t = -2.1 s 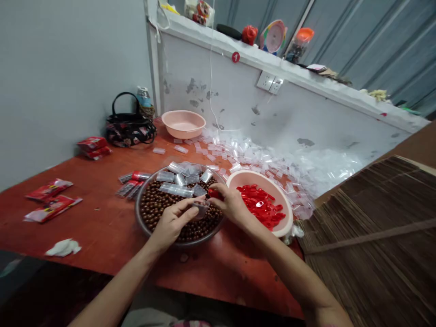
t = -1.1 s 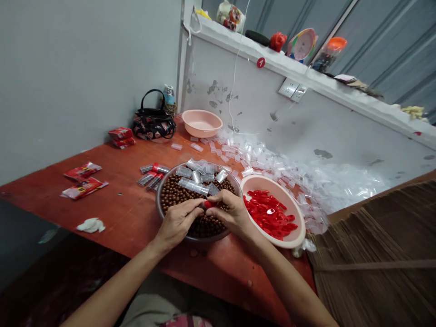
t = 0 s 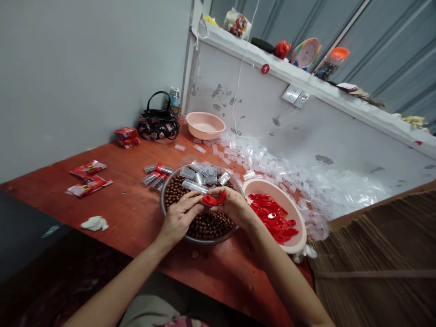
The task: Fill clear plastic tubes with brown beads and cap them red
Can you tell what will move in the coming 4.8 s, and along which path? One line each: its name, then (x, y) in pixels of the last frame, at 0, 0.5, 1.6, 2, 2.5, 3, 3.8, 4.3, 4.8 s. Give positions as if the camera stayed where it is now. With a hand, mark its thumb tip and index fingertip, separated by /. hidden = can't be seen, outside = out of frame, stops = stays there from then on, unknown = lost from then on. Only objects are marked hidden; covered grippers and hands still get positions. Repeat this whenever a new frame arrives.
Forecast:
clear plastic tube: (206, 206) (205, 209) (140, 179) stops
red cap: (209, 200) (207, 201) (142, 171) stops
clear plastic tube: hidden hidden (210, 191) (222, 196) (225, 197) (223, 196) (207, 196) (216, 203) (219, 203)
left hand: (202, 206)/(207, 197) (201, 204)/(206, 197) (201, 191)/(207, 186) (217, 200)/(225, 191) (220, 200)/(223, 186) (216, 199)/(220, 200) (193, 195)/(196, 189) (211, 203)/(215, 196) (216, 208)/(221, 199)
right hand: (226, 193)/(216, 193) (208, 198)/(200, 200) (215, 200)/(214, 187) (226, 204)/(223, 193) (231, 201)/(227, 195) (225, 203)/(222, 189) (212, 208)/(212, 201) (222, 210)/(219, 194) (224, 209)/(219, 205)

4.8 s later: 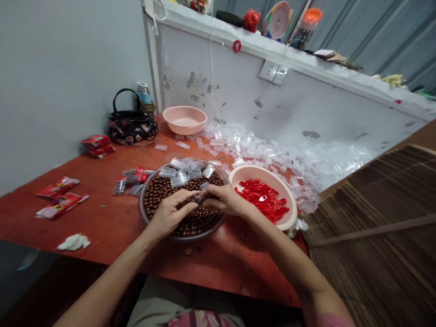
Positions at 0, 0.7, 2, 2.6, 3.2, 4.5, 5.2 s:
clear plastic tube: (198, 198) (177, 201) (193, 204) (192, 200) (190, 197) (128, 172) (128, 172)
red cap: hidden hidden (196, 197) (193, 192) (191, 187) (138, 168) (138, 168)
left hand: (195, 204)/(201, 193) (190, 200)/(192, 193) (185, 208)/(192, 199) (187, 212)/(192, 215) (177, 197)/(183, 188) (179, 205)/(182, 191) (163, 197)/(167, 189)
right hand: (204, 204)/(199, 200) (240, 189)/(236, 188) (195, 206)/(187, 198) (187, 211)/(163, 205) (180, 204)/(181, 179) unknown

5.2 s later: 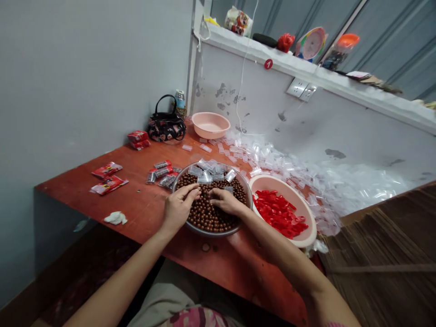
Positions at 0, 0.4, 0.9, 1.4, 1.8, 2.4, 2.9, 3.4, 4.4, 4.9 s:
clear plastic tube: (213, 197) (215, 192) (221, 194) (213, 195) (221, 192) (212, 192) (214, 193) (218, 198) (211, 192) (215, 194)
red cap: hidden hidden hidden hidden hidden hidden (275, 203) (257, 192) (221, 188) (221, 189)
left hand: (197, 190)/(199, 184) (207, 196)/(208, 186) (203, 190)/(204, 182) (207, 193)/(208, 184) (214, 196)/(218, 188) (213, 194)/(211, 187) (215, 194)/(213, 187) (216, 200)/(220, 193) (210, 193)/(215, 186) (214, 197)/(218, 190)
right hand: (211, 202)/(208, 199) (216, 199)/(214, 189) (221, 198)/(217, 198) (217, 200)/(217, 194) (222, 200)/(221, 186) (274, 201)/(270, 201) (274, 204)/(274, 203) (260, 190)/(258, 187) (221, 195)/(218, 184) (228, 195)/(223, 187)

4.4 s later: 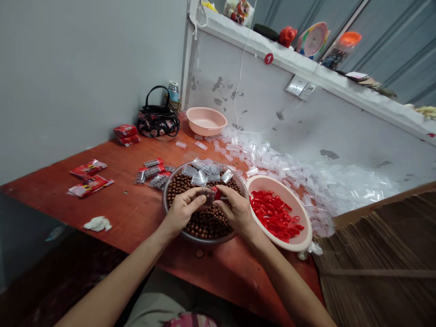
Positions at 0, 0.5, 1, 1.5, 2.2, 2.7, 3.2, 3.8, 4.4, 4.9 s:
clear plastic tube: (206, 197) (210, 199) (209, 201) (209, 197) (212, 204) (212, 204) (162, 163) (151, 169) stops
red cap: (218, 193) (217, 195) (215, 198) (213, 191) (216, 198) (215, 195) (166, 155) (159, 163) stops
clear plastic tube: (227, 194) (227, 194) (227, 194) (227, 194) (227, 194) (227, 194) (227, 194) (224, 192) (214, 193) (217, 198)
left hand: (206, 198)/(211, 190) (210, 202)/(214, 194) (209, 204)/(214, 195) (206, 199)/(210, 189) (208, 204)/(215, 194) (208, 201)/(214, 193) (162, 163)/(160, 156) (199, 197)/(202, 186) (195, 195)/(198, 185) (216, 200)/(217, 189)
right hand: (218, 201)/(214, 188) (226, 200)/(220, 191) (222, 203)/(217, 197) (222, 204)/(221, 189) (222, 198)/(210, 196) (217, 195)/(209, 192) (238, 195)/(230, 189) (222, 194)/(224, 189) (213, 203)/(207, 191) (222, 208)/(219, 193)

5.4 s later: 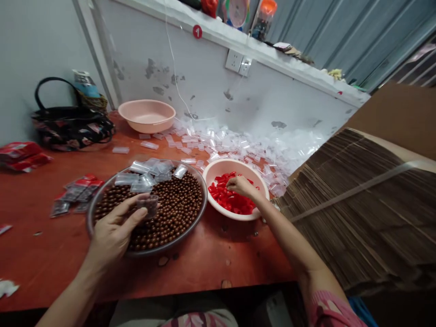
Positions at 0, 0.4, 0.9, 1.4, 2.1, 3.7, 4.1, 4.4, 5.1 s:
clear plastic tube: (148, 207) (146, 210) (177, 210) (169, 209) (167, 216) (88, 189) (71, 196) stops
red cap: hidden (224, 194) (190, 189) (184, 184) (170, 207) (84, 172) (87, 193) stops
handful of red caps: hidden hidden hidden hidden hidden (226, 189) (225, 187) (224, 172) (148, 191)
left hand: (147, 209)/(149, 196) (149, 210)/(148, 196) (168, 211)/(176, 196) (157, 216)/(165, 203) (162, 221)/(170, 213) (77, 183)/(70, 172) (113, 189)/(113, 178) (125, 196)/(127, 185) (103, 196)/(111, 185)
right hand: (229, 188)/(227, 190) (225, 192)/(224, 193) (195, 196)/(191, 193) (178, 201)/(169, 190) (172, 218)/(160, 208) (223, 201)/(226, 176) (224, 196)/(222, 186) (230, 178)/(225, 171) (172, 194)/(165, 179)

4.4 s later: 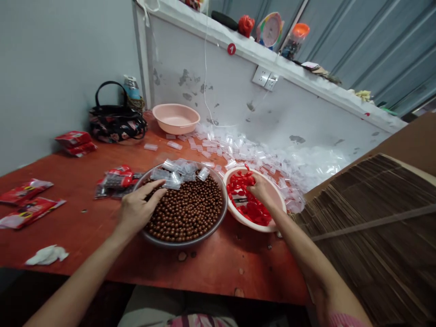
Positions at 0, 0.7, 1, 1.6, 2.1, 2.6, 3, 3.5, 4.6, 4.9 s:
handful of red caps: (248, 180) (186, 188) (200, 181) stops
clear plastic tube: hidden hidden (167, 183) (166, 184) (176, 207) (184, 207) (184, 206) (179, 200) (184, 211) (185, 221)
red cap: hidden hidden hidden hidden hidden hidden hidden hidden (188, 201) (190, 211)
left hand: (164, 190)/(165, 180) (149, 187)/(154, 179) (145, 188)/(151, 178) (161, 195)/(161, 189) (175, 223)/(171, 208) (160, 211)/(162, 199) (170, 208)/(172, 193) (179, 205)/(180, 192) (186, 215)/(193, 205) (187, 221)/(195, 214)
right hand: (251, 186)/(246, 179) (198, 194)/(194, 180) (172, 190)/(167, 181) (171, 186)/(179, 173) (181, 210)/(177, 189) (188, 216)/(180, 208) (188, 214)/(180, 196) (195, 196)/(190, 187) (193, 216)/(194, 208) (197, 219)/(197, 215)

